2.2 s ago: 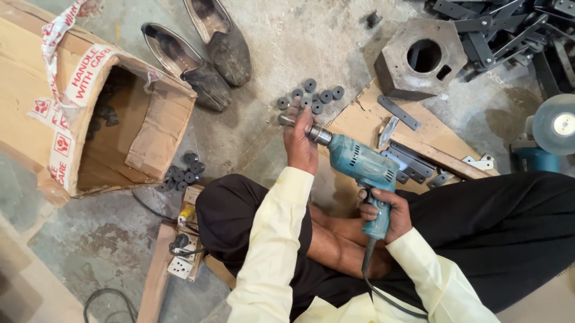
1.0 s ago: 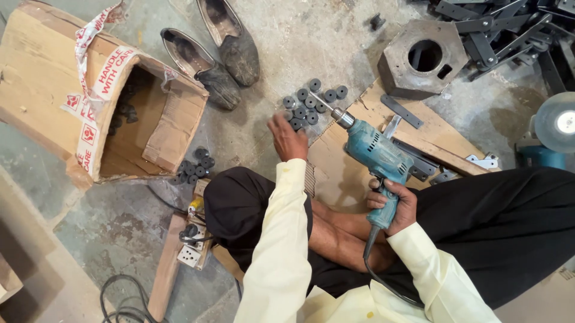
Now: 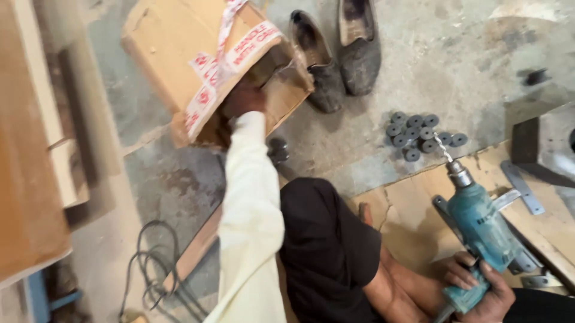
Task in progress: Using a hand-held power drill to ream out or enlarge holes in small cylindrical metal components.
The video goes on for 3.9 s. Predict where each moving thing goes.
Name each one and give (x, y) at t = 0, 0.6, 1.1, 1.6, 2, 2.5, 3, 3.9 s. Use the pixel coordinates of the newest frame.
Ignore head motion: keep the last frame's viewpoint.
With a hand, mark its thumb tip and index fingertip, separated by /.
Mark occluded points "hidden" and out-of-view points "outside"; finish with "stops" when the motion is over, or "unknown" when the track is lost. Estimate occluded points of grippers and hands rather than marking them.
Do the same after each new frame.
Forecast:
teal power drill: (482, 226) (467, 222) (476, 228) (466, 231) (465, 231) (464, 229) (465, 229) (469, 228)
small dark metal roller: hidden hidden (361, 146) (390, 142) (394, 150) (415, 168) (417, 166) (420, 162)
left hand: (261, 97)/(253, 96) (244, 88)/(230, 89) (356, 135)/(354, 127) (384, 122)/(386, 131) (402, 126)/(386, 136) (426, 148)/(414, 143) (414, 139)/(410, 131) (388, 137)/(410, 127)
right hand: (486, 269)/(473, 258) (474, 262)/(459, 249) (473, 270)/(460, 257) (471, 270)/(454, 253) (472, 272)/(457, 255) (472, 268)/(456, 255) (473, 268)/(458, 262) (475, 266)/(461, 255)

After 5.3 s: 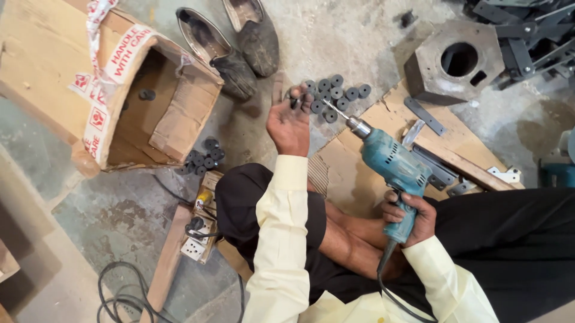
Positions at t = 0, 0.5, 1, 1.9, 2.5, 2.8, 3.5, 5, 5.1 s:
teal power drill: (394, 163) (396, 161) (394, 163) (396, 164) (400, 163) (397, 164) (399, 164) (404, 169) (404, 167)
small dark metal roller: (296, 101) (305, 111) (312, 122) (249, 153) (204, 169) (202, 168) (270, 141) hidden hidden
left hand: (280, 101)/(283, 79) (295, 116)/(307, 67) (325, 137)/(319, 103) (267, 158)/(236, 141) (183, 190)/(189, 165) (186, 193)/(186, 163) (281, 151)/(273, 129) (150, 116)/(145, 126) (150, 111)/(140, 112)
right hand: (407, 197)/(394, 191) (410, 196)/(396, 187) (408, 198)/(396, 189) (411, 197)/(400, 190) (413, 197)/(402, 190) (412, 197)/(400, 191) (412, 196)/(402, 190) (419, 208)/(408, 203) (419, 204)/(404, 194)

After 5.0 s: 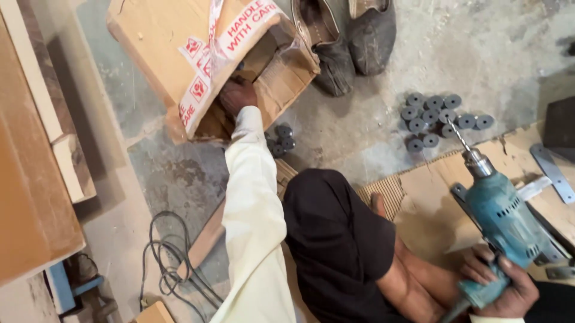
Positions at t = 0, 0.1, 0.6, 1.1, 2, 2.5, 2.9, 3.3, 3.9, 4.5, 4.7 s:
teal power drill: (505, 220) (507, 218) (499, 216) (517, 220) (517, 227) (501, 225) (492, 222) (492, 223) (487, 219) (495, 219) (493, 220)
small dark metal roller: hidden hidden (273, 86) hidden hidden (391, 119) (410, 123) (415, 133) (424, 140) stops
left hand: (243, 78)/(235, 86) (244, 73)/(234, 72) (268, 81)/(267, 69) (430, 154)/(411, 135) (321, 124)/(310, 105) (386, 99)/(390, 103) (392, 96)/(406, 103) (415, 106)/(416, 100) (435, 115)/(426, 104) stops
right hand: (509, 271)/(495, 258) (512, 266)/(495, 248) (507, 263)/(489, 252) (517, 269)/(498, 252) (517, 275)/(502, 254) (507, 271)/(487, 253) (499, 270)/(479, 248) (498, 269)/(479, 250) (496, 263)/(479, 252) (500, 265)/(482, 247) (498, 266)/(479, 245)

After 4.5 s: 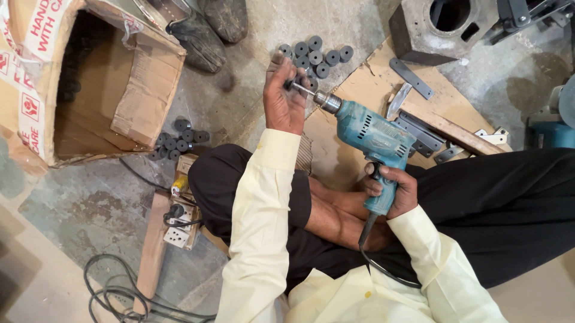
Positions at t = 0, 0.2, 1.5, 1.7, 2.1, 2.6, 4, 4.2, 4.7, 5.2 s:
small dark metal roller: (289, 84) (288, 87) (287, 90) (287, 90) hidden hidden hidden (310, 98) (310, 99) hidden
left hand: (286, 64)/(281, 56) (288, 65)/(280, 57) (288, 62)/(277, 59) (290, 61)/(278, 60) (290, 63)/(274, 69) (294, 68)/(278, 72) (309, 71)/(294, 72) (323, 77)/(307, 77) (320, 75)/(304, 75) (305, 69)/(292, 69)
right hand: (387, 170)/(373, 162) (386, 172)/(371, 161) (388, 171)/(372, 163) (388, 171)/(373, 163) (390, 173)/(372, 166) (392, 174)/(376, 172) (392, 174)/(386, 182) stops

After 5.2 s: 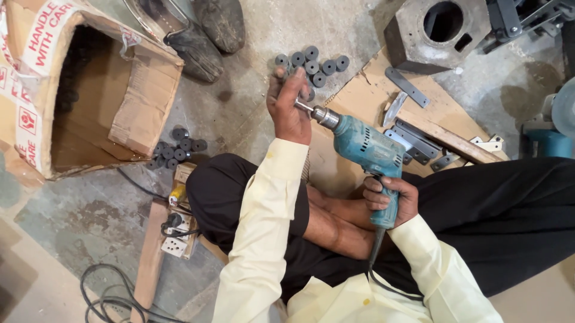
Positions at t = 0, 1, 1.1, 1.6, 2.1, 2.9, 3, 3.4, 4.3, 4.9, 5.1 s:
teal power drill: (367, 148) (365, 149) (365, 150) (364, 148) (386, 139) (390, 134) (389, 133) (403, 132) (373, 144) (371, 149) (371, 149)
small dark metal roller: hidden hidden hidden (309, 108) (271, 91) (288, 94) (288, 94) (288, 94) hidden hidden hidden
small dark metal roller: hidden hidden hidden hidden hidden hidden hidden hidden (212, 89) (280, 95) (283, 98)
left hand: (302, 76)/(289, 76) (297, 77)/(286, 78) (300, 79)/(288, 80) (313, 82)/(302, 81) (277, 89)/(269, 82) (205, 92)/(197, 90) (150, 81)/(134, 79) (118, 67)/(96, 66) (199, 84)/(194, 72) (262, 60)/(263, 86) (279, 65)/(268, 73)
right hand: (389, 180)/(380, 184) (386, 181)/(371, 176) (384, 182)/(369, 177) (384, 179)/(370, 176) (401, 176)/(389, 173) (407, 172)/(397, 171) (406, 172)/(398, 171) (416, 167)/(404, 166) (388, 183)/(373, 173) (384, 185)/(370, 183) (384, 185)/(371, 183)

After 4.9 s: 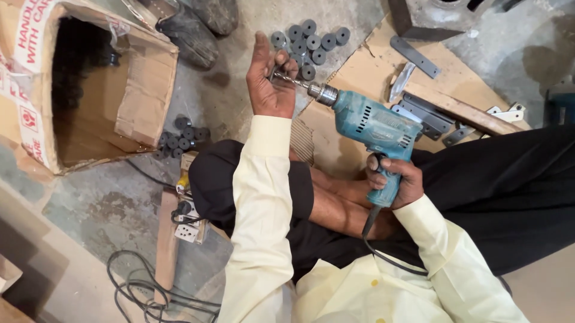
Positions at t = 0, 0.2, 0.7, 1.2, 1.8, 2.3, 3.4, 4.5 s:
small dark metal roller: (276, 74) (279, 78) (306, 86) hidden hidden (307, 85) (300, 79) hidden
left hand: (254, 39)/(259, 67) (273, 43)/(263, 53) (308, 58)/(297, 62) (286, 49)/(283, 49) (291, 45)/(285, 44) (311, 58)/(302, 56) (299, 47)/(298, 49) (283, 85)/(265, 67)
right hand: (388, 163)/(374, 162) (388, 163)/(376, 161) (387, 160)/(373, 149) (391, 159)/(379, 154) (392, 159)/(375, 151) (389, 158)/(377, 160) (388, 156)/(374, 153) (398, 160)/(385, 150)

